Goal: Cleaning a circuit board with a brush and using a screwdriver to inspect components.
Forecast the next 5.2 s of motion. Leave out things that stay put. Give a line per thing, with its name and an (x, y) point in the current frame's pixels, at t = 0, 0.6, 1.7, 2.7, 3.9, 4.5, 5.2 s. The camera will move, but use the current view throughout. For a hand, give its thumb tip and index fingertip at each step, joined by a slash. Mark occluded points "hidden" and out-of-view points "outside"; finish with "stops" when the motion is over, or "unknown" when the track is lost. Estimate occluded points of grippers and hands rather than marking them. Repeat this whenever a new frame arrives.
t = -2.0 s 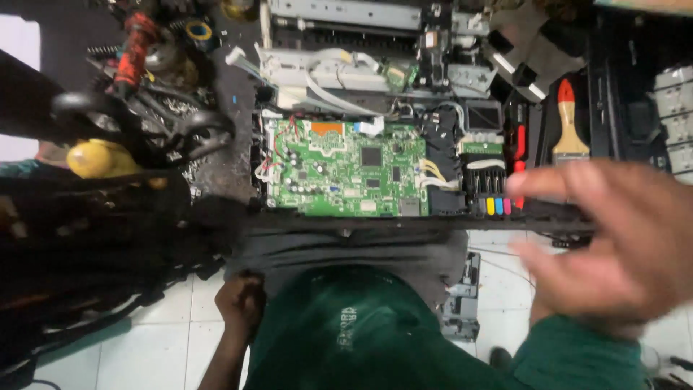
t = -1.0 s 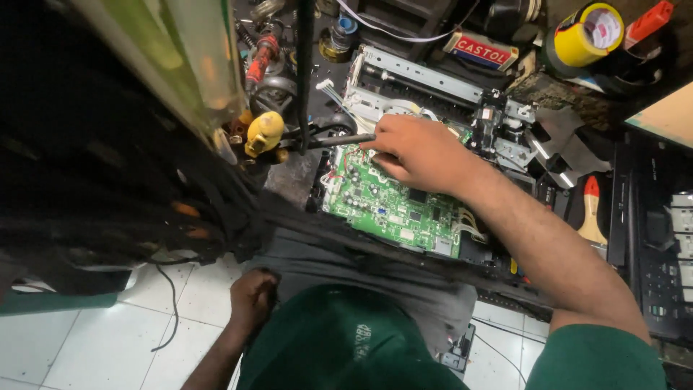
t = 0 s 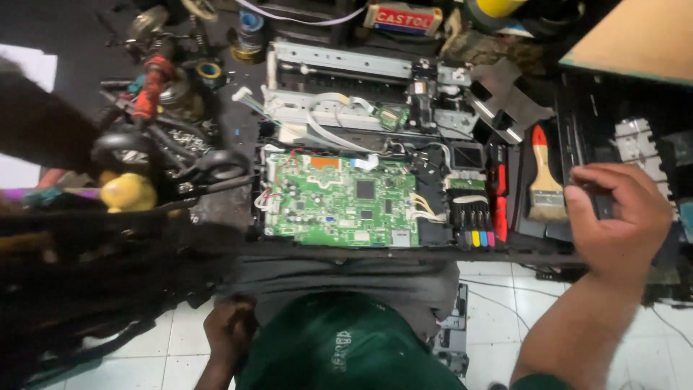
red-handled screwdriver: (501, 208) (501, 208) (501, 208) (506, 207) hidden (454, 169) (480, 267)
left hand: (247, 308)/(250, 312) (242, 317)/(251, 306) (244, 317)/(253, 307) (243, 311)/(251, 307) (242, 310)/(248, 308) (242, 314)/(249, 308) (339, 309)/(353, 299)
right hand: (571, 185)/(577, 172) (505, 198)/(517, 175) (525, 193)/(540, 173) (501, 250)/(497, 223) unknown

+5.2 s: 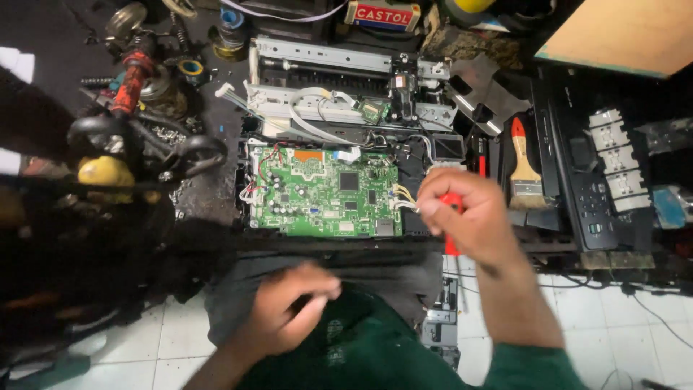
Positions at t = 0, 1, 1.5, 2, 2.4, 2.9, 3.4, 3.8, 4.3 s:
red-handled screwdriver: (454, 244) hidden hidden (539, 239) (510, 218) (502, 221) (502, 225) (501, 230) (485, 205)
left hand: (322, 294)/(336, 283) (376, 206)/(374, 196) (379, 221)/(375, 215) (370, 223)/(369, 198) (369, 224)/(367, 202) (370, 222)/(370, 203) (369, 222)/(369, 203) (368, 221)/(369, 202) (374, 220)/(371, 197)

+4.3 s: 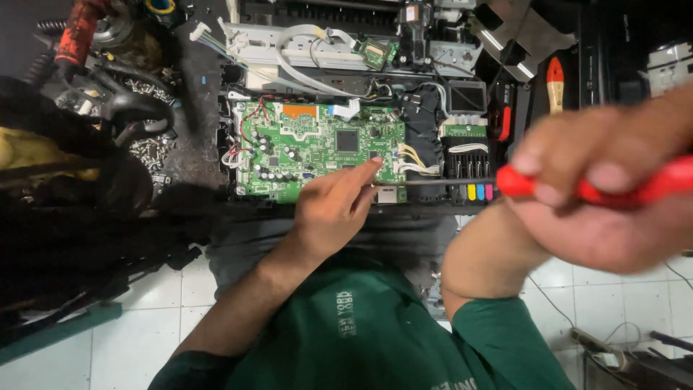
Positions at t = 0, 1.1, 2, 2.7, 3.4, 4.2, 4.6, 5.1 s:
red-handled screwdriver: (518, 181) (504, 204) (546, 229) outside (548, 51) outside (525, 78) (508, 47)
metal shield plate with cutouts: (518, 32) (518, 32) (518, 32) (518, 32) (518, 32) (518, 32) (518, 32) outside
left hand: (380, 185)/(375, 160) (356, 224)/(366, 210) (374, 253)/(372, 209) (366, 257)/(376, 258) (400, 110)/(419, 120) (321, 283)/(327, 269) (255, 271)/(259, 266) (252, 266)/(253, 266)
right hand: outside/(613, 187) (662, 143)/(594, 144) outside/(675, 239) (623, 69)/(627, 31) (501, 68)/(529, 9) outside (499, 33)/(492, 38) (515, 33)/outside

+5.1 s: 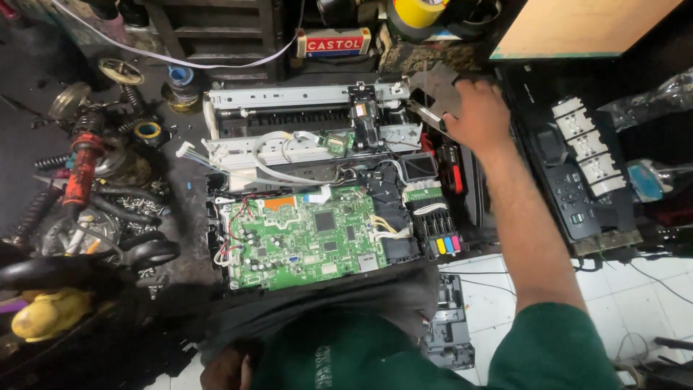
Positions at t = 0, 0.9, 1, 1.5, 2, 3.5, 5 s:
metal shield plate with cutouts: (442, 92) (442, 77) (445, 74) (498, 42) (557, 37) (286, 242) (281, 242)
left hand: (246, 357)/(247, 357) (244, 355)/(241, 364) (245, 355)/(245, 358) (245, 355)/(245, 352) (242, 356)/(245, 350) (272, 324)/(281, 312) (287, 292)/(307, 298)
right hand: (442, 117)/(457, 86) (439, 126)/(448, 75) (443, 125)/(451, 68) (472, 83)/(510, 14) (519, 65)/(566, 8) (336, 281)/(306, 238) (333, 279)/(299, 239)

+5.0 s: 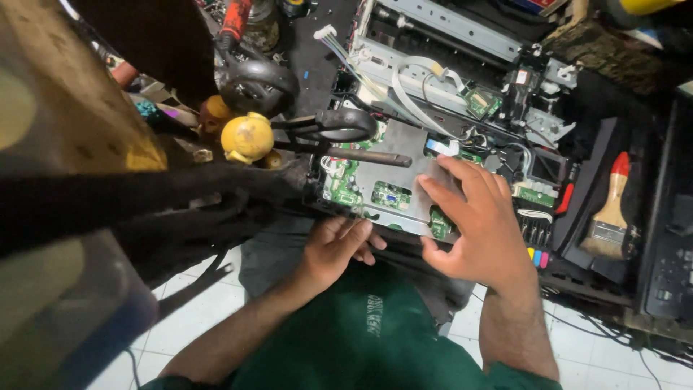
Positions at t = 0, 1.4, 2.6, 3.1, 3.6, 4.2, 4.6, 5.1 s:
metal shield plate with cutouts: (406, 175) (415, 182) (416, 184) (416, 186) (439, 189) (433, 186) (431, 187) (444, 189)
left hand: (368, 224)/(378, 239) (408, 240)/(410, 148) (402, 236)/(400, 140) (400, 237)/(400, 147) (417, 249)/(451, 142) (415, 243)/(438, 139) (415, 240)/(441, 131) (473, 236)/(500, 148)
right hand: (426, 235)/(421, 181) (480, 232)/(516, 178) (477, 247)/(511, 174) (481, 233)/(513, 173) (588, 256)/(564, 176) (579, 257)/(552, 170) (572, 260)/(552, 171) (556, 254)/(545, 171)

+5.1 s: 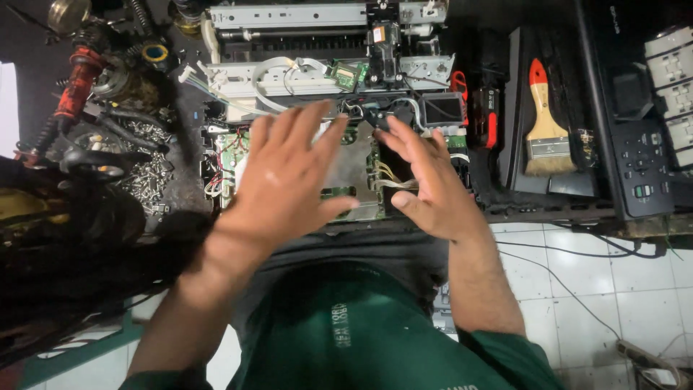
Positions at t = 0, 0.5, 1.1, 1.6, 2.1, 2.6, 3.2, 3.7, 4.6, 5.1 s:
red-handled screwdriver: (460, 87) (460, 87) (460, 87) (460, 87) (460, 87) (460, 87) (460, 87) (545, 151) (439, 236) (320, 279)
metal shield plate with cutouts: (330, 171) (310, 169) stops
left hand: (361, 207)/(343, 115) (376, 199)/(369, 122) (374, 201)/(369, 126) (366, 230)/(370, 138) (359, 240)/(367, 149) (270, 271)/(260, 234) (258, 257)/(252, 231) (235, 240)/(228, 220) (251, 233)/(227, 223) (250, 237)/(225, 227)
right hand: (397, 200)/(391, 121) (405, 195)/(397, 117) (402, 194)/(395, 117) (401, 192)/(390, 117) (431, 177)/(413, 118) (487, 153)/(489, 138) (488, 165)/(477, 151) (531, 216)/(555, 184) (489, 235)/(460, 211) (386, 287)/(354, 273)

